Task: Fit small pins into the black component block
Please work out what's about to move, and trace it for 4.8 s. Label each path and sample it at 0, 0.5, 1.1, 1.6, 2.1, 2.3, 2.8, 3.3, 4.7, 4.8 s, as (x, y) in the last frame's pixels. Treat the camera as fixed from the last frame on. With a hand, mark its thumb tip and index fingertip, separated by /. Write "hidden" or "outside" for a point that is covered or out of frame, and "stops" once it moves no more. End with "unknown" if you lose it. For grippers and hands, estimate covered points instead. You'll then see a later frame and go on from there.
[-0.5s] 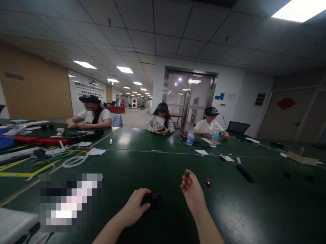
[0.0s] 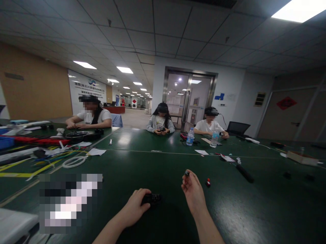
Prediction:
right hand: (190, 173)/(187, 171) (189, 173)/(187, 171) (187, 174)/(185, 171) (184, 175)/(184, 171) (184, 174)/(184, 171) (185, 174)/(184, 171) (185, 174)/(184, 171) (185, 174)/(185, 170) (191, 173)/(190, 170) (191, 173)/(190, 170)

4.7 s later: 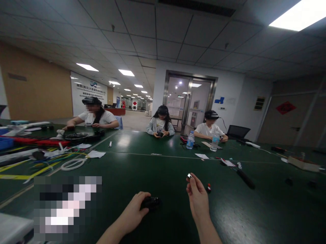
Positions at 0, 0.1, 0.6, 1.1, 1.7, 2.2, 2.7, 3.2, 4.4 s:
small metal pin piece: (189, 176) (189, 176) (185, 177) (187, 177) (175, 182) (157, 198) (155, 204) stops
left hand: (146, 210)/(150, 196) (145, 210)/(150, 196) (146, 210)/(150, 195) (146, 211)/(151, 196) (147, 210)/(151, 195) (148, 209)/(152, 195) (147, 210)/(152, 195) (147, 207)/(151, 194) (148, 206)/(149, 208)
right hand: (191, 178)/(190, 175) (191, 178)/(190, 175) (185, 180)/(187, 174) (187, 179)/(187, 176) (175, 185)/(174, 180) (160, 203)/(158, 196) (157, 209)/(153, 202) (160, 211)/(158, 192) (160, 207)/(157, 198)

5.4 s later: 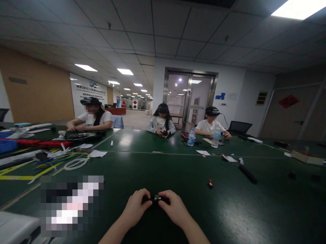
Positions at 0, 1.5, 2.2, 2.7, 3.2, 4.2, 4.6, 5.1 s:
small metal pin piece: (157, 198) (157, 200) (157, 200) (157, 199) (157, 198) (156, 193) (163, 182) (172, 175)
left hand: (149, 202)/(150, 201) (151, 205)/(152, 197) (151, 205)/(153, 199) (151, 205)/(153, 196) stops
right hand: (161, 203)/(158, 194) (159, 206)/(157, 195) (159, 206)/(157, 196) (159, 207)/(156, 197) (158, 203)/(157, 194) (158, 197)/(156, 192) (164, 185)/(162, 180) (173, 178)/(171, 171)

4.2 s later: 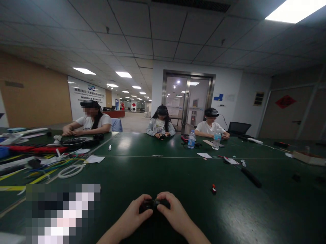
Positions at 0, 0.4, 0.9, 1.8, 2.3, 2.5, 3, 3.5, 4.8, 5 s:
small metal pin piece: (156, 202) (164, 190) (173, 182) (188, 175) (192, 173) (193, 174) (196, 173) (194, 174) stops
left hand: (151, 212)/(154, 201) (152, 214)/(154, 201) (151, 217)/(153, 203) (152, 210)/(153, 203) (152, 214)/(155, 200) (151, 218)/(155, 202) (151, 215)/(155, 201) (151, 217)/(154, 201) (150, 219)/(155, 206) (150, 219)/(155, 205)
right hand: (159, 207)/(157, 201) (165, 194)/(163, 188) (175, 185)/(172, 178) (189, 177)/(188, 171) (193, 176)/(193, 170) (195, 176)/(194, 170) (197, 176)/(196, 171) (197, 176)/(195, 172) stops

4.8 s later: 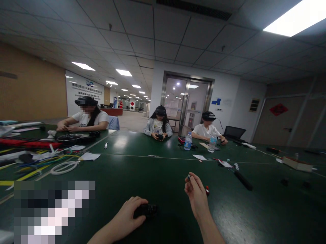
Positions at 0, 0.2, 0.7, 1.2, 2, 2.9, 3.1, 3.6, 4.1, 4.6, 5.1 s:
small metal pin piece: (188, 178) (189, 176) (190, 176) (190, 179) (189, 176) (188, 175) (185, 177) (180, 178) (181, 178) (180, 177) (173, 181)
right hand: (191, 177)/(189, 174) (191, 177)/(188, 174) (191, 177)/(189, 173) (193, 177)/(188, 175) (192, 176)/(188, 176) (189, 177)/(186, 174) (187, 178)/(186, 174) (182, 179)/(181, 175) (183, 179)/(182, 175) (181, 180)/(182, 176) (175, 183)/(174, 179)

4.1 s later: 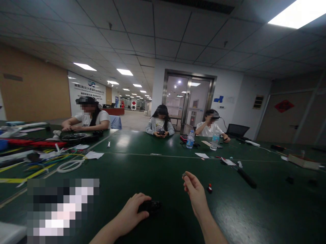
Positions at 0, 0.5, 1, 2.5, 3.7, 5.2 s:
black component block: (150, 206) (150, 206) (150, 206) (149, 206) (150, 206) (150, 198)
small metal pin piece: (184, 176) (183, 175) (176, 178) hidden (154, 205) (154, 196)
left hand: (147, 214)/(151, 200) (147, 213)/(152, 200) (147, 213)/(152, 200) (147, 213)/(153, 201) (147, 212)/(153, 201) (152, 201)/(152, 193)
right hand: (186, 177)/(184, 173) (184, 178)/(184, 174) (178, 180)/(177, 176) (156, 209)/(153, 206) (157, 215)/(153, 201) (157, 199)/(157, 190)

